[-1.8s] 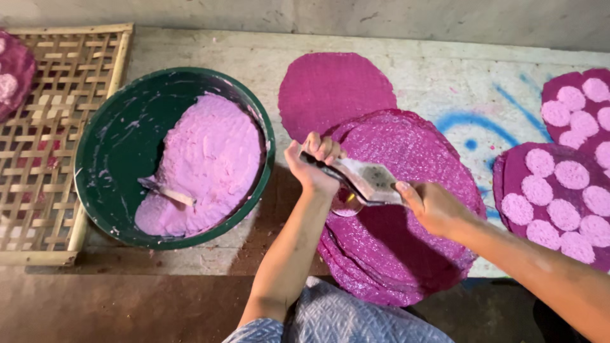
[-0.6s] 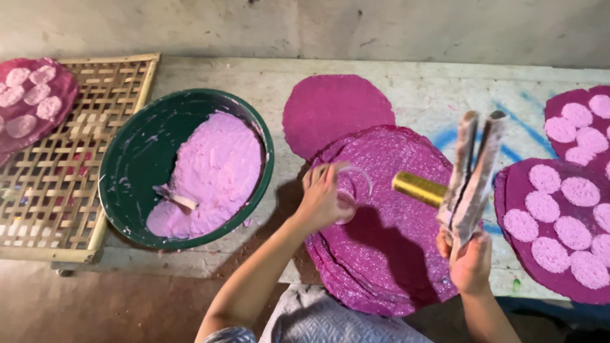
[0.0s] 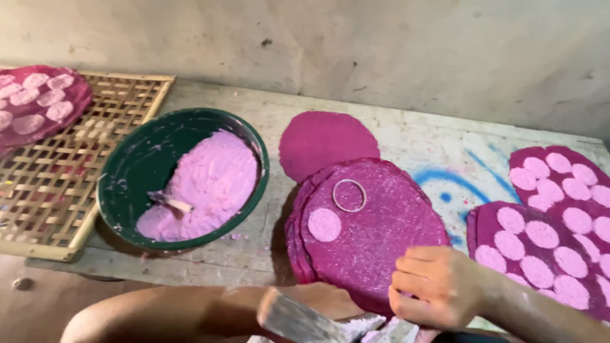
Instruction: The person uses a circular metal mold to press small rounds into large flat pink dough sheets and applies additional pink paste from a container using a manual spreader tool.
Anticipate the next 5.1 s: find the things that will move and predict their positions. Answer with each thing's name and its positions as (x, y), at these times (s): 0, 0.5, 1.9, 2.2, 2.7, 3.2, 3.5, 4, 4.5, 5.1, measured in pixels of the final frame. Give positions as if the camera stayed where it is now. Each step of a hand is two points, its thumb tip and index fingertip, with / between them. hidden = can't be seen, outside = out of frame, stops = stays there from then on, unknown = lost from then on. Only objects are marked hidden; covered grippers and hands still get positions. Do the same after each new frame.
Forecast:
wooden dough press with brass barrel: (357, 330) (113, 232) (91, 160) (84, 161) (76, 161) (79, 157) (86, 156) (141, 186) (110, 136) (131, 162)
wooden-handled spreader knife: (172, 202) (172, 202) (172, 202) (174, 196) (179, 181) (196, 219) (202, 201) (154, 179) (156, 180) (185, 173)
left hand: (333, 320)/(349, 296) (138, 257)/(149, 257) (106, 177)/(104, 159) (102, 164)/(96, 154) (99, 160)/(90, 150) (100, 159)/(87, 144) (110, 156)/(89, 140) (145, 189)/(154, 176) (119, 147)/(94, 112) (133, 159)/(118, 124)
right hand: outside/(398, 301) (224, 246)/(222, 233) (190, 135)/(169, 115) (192, 197)/(197, 189) (194, 185)/(184, 179) (211, 227)/(182, 222) (218, 206)/(218, 197) (122, 187)/(123, 178) (152, 189)/(150, 178) (170, 169)/(174, 178)

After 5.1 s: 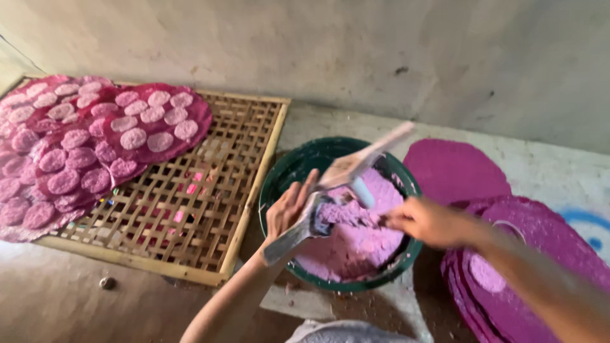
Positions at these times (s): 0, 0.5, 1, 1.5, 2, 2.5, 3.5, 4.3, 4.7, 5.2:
wooden dough press with brass barrel: (320, 210) (294, 219) (291, 201) (295, 174) (472, 272) outside outside outside (588, 296) (543, 263)
thin ring mold: (507, 233) (507, 233) (507, 233) (507, 233) (507, 233) (507, 233) (507, 233) (514, 272) stops
wooden-handled spreader knife: (367, 220) (346, 223) (355, 213) (341, 233) (328, 249) stops
stack of round magenta sheets: (529, 272) (529, 272) (529, 272) (529, 272) (529, 272) (529, 272) (533, 306) (561, 297) stops
left hand: (318, 205)/(309, 170) (308, 219)/(301, 200) (300, 200)/(293, 184) (304, 189)/(289, 165) (427, 311)/(441, 288) outside (469, 272)/(436, 241) (519, 291)/(520, 261) (528, 225)/(557, 212) (465, 197)/(476, 201)
right hand: (384, 226)/(380, 232) (398, 235)/(379, 219) (391, 233)/(384, 217) (366, 254)/(362, 249) (571, 244)/(495, 189) outside outside outside/(587, 337) outside (586, 278)/(588, 328)

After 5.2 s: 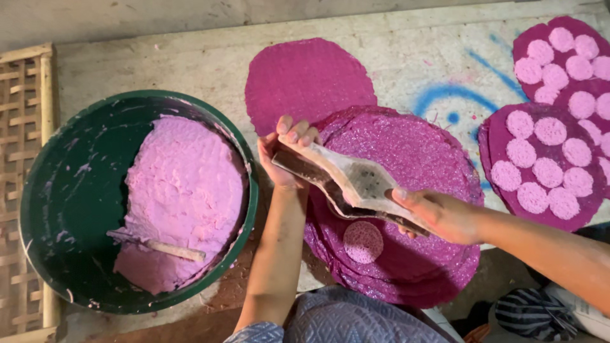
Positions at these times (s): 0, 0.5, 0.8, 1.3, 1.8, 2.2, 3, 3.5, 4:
wooden dough press with brass barrel: (360, 189) (371, 178) (359, 183) (369, 178) (390, 174) (463, 173) (388, 144) (388, 144) (378, 145)
thin ring mold: (349, 199) (348, 200) (348, 200) (348, 200) (348, 200) (360, 179) (360, 159) stops
left hand: (268, 137)/(282, 138) (290, 124)/(306, 123) (270, 127)/(292, 129) (285, 120)/(308, 121) (322, 166)/(337, 136) (352, 212)/(358, 148) (294, 82)/(323, 96) (301, 92)/(325, 102) (298, 80)/(321, 100)
right hand: (398, 192)/(412, 234) (409, 186)/(414, 212) (393, 193)/(398, 224) (406, 184)/(414, 219) (437, 202)/(414, 213) (518, 209)/(454, 199) (421, 143)/(430, 185) (418, 143)/(432, 172) (407, 145)/(415, 176)

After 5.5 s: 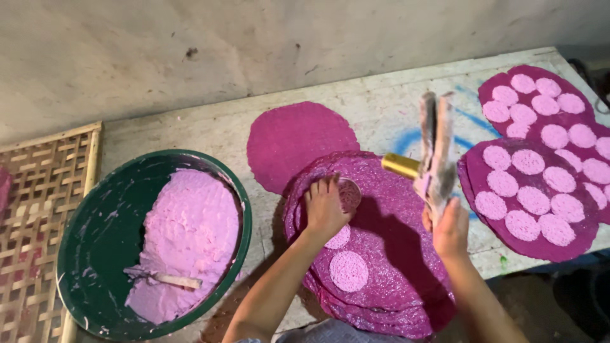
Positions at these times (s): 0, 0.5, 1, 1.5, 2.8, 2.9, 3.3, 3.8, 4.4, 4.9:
wooden dough press with brass barrel: (434, 175) (456, 205) outside outside (17, 287) (17, 288) (18, 282) (46, 276) (61, 291) (34, 291)
thin ring mold: (343, 195) (372, 182) (348, 183) stops
wooden-handled spreader knife: (165, 277) (165, 277) (165, 277) (165, 277) (114, 264) (118, 249) (139, 269) (161, 273) (48, 301) (26, 300)
left hand: (353, 216)/(333, 174) (398, 210)/(399, 155) outside outside (37, 277)/(2, 267) (37, 276)/(1, 267) (35, 273)/(0, 262) (58, 273)/(20, 254) (67, 299)/(66, 264) (52, 290)/(49, 274)
right hand: (458, 199)/(426, 214) (465, 240)/(451, 237) outside (230, 313)/(217, 302) (134, 260)/(146, 252) (137, 243)/(154, 239) (148, 274)/(147, 270) (179, 274)/(178, 267) (84, 299)/(72, 290) (69, 292)/(78, 281)

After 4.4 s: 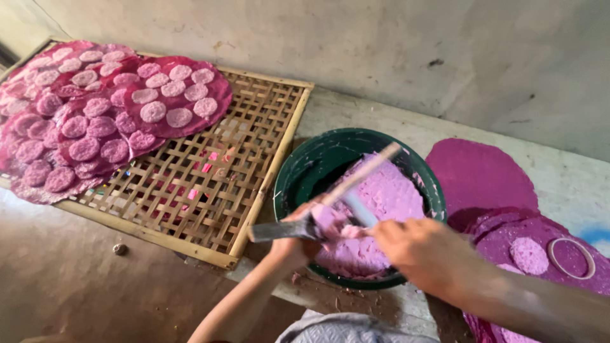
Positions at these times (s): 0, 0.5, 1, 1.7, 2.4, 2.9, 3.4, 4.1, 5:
wooden dough press with brass barrel: (322, 220) (313, 211) (330, 218) (305, 186) (359, 207) (495, 333) outside outside outside
thin ring mold: (572, 258) (572, 258) (572, 258) (572, 258) (572, 258) (572, 258) (572, 258) (572, 258) (514, 281)
wooden-handled spreader knife: (360, 232) (360, 224) (354, 222) (357, 211) (358, 243) stops
stack of round magenta sheets: (539, 276) (539, 276) (539, 276) (539, 276) (539, 276) (539, 276) (539, 276) (560, 331) (553, 310)
left hand: (335, 231)/(324, 199) (332, 219)/(322, 203) (341, 228)/(345, 191) (317, 197)/(299, 160) (355, 246)/(361, 242) (485, 340)/(488, 328) outside/(592, 335) (461, 264)/(447, 252) (520, 297)/(533, 247)
right hand: (397, 247)/(382, 233) (407, 239)/(403, 231) (366, 238)/(357, 218) (378, 232)/(366, 218) (414, 229)/(430, 185) outside outside outside outside

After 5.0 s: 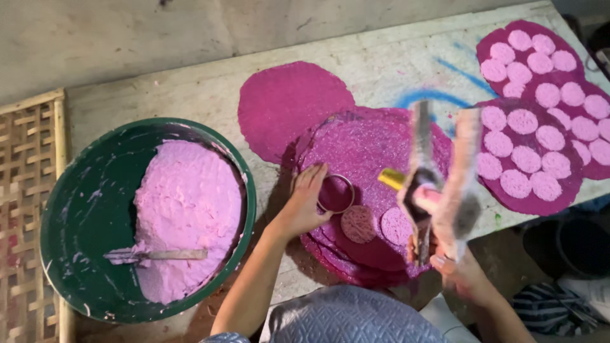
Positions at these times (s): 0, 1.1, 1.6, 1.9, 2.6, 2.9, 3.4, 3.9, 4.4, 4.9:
wooden dough press with brass barrel: (434, 201) (350, 175) (340, 167) (356, 170) (375, 165) (423, 162) (444, 152) (417, 124) (360, 129) (360, 133)
thin ring mold: (335, 193) (337, 191) (337, 191) (337, 191) (337, 191) (348, 192) (356, 151) (345, 152) stops
left hand: (335, 210)/(327, 160) (272, 143)/(284, 139) (261, 125)/(276, 126) (274, 130)/(293, 127) (299, 133)/(318, 123) (346, 218)/(347, 164) (363, 177)/(353, 122) (305, 109)/(350, 75) (270, 92)/(293, 96) (280, 105)/(296, 110)
right hand: (436, 258)/(416, 236) (380, 173)/(405, 207) (369, 175)/(384, 199) (383, 172)/(404, 202) (410, 185)/(393, 186) (472, 188)/(426, 190) (492, 183)/(438, 181) (459, 124)/(418, 153) (390, 126)/(406, 157) (385, 129)/(403, 154)

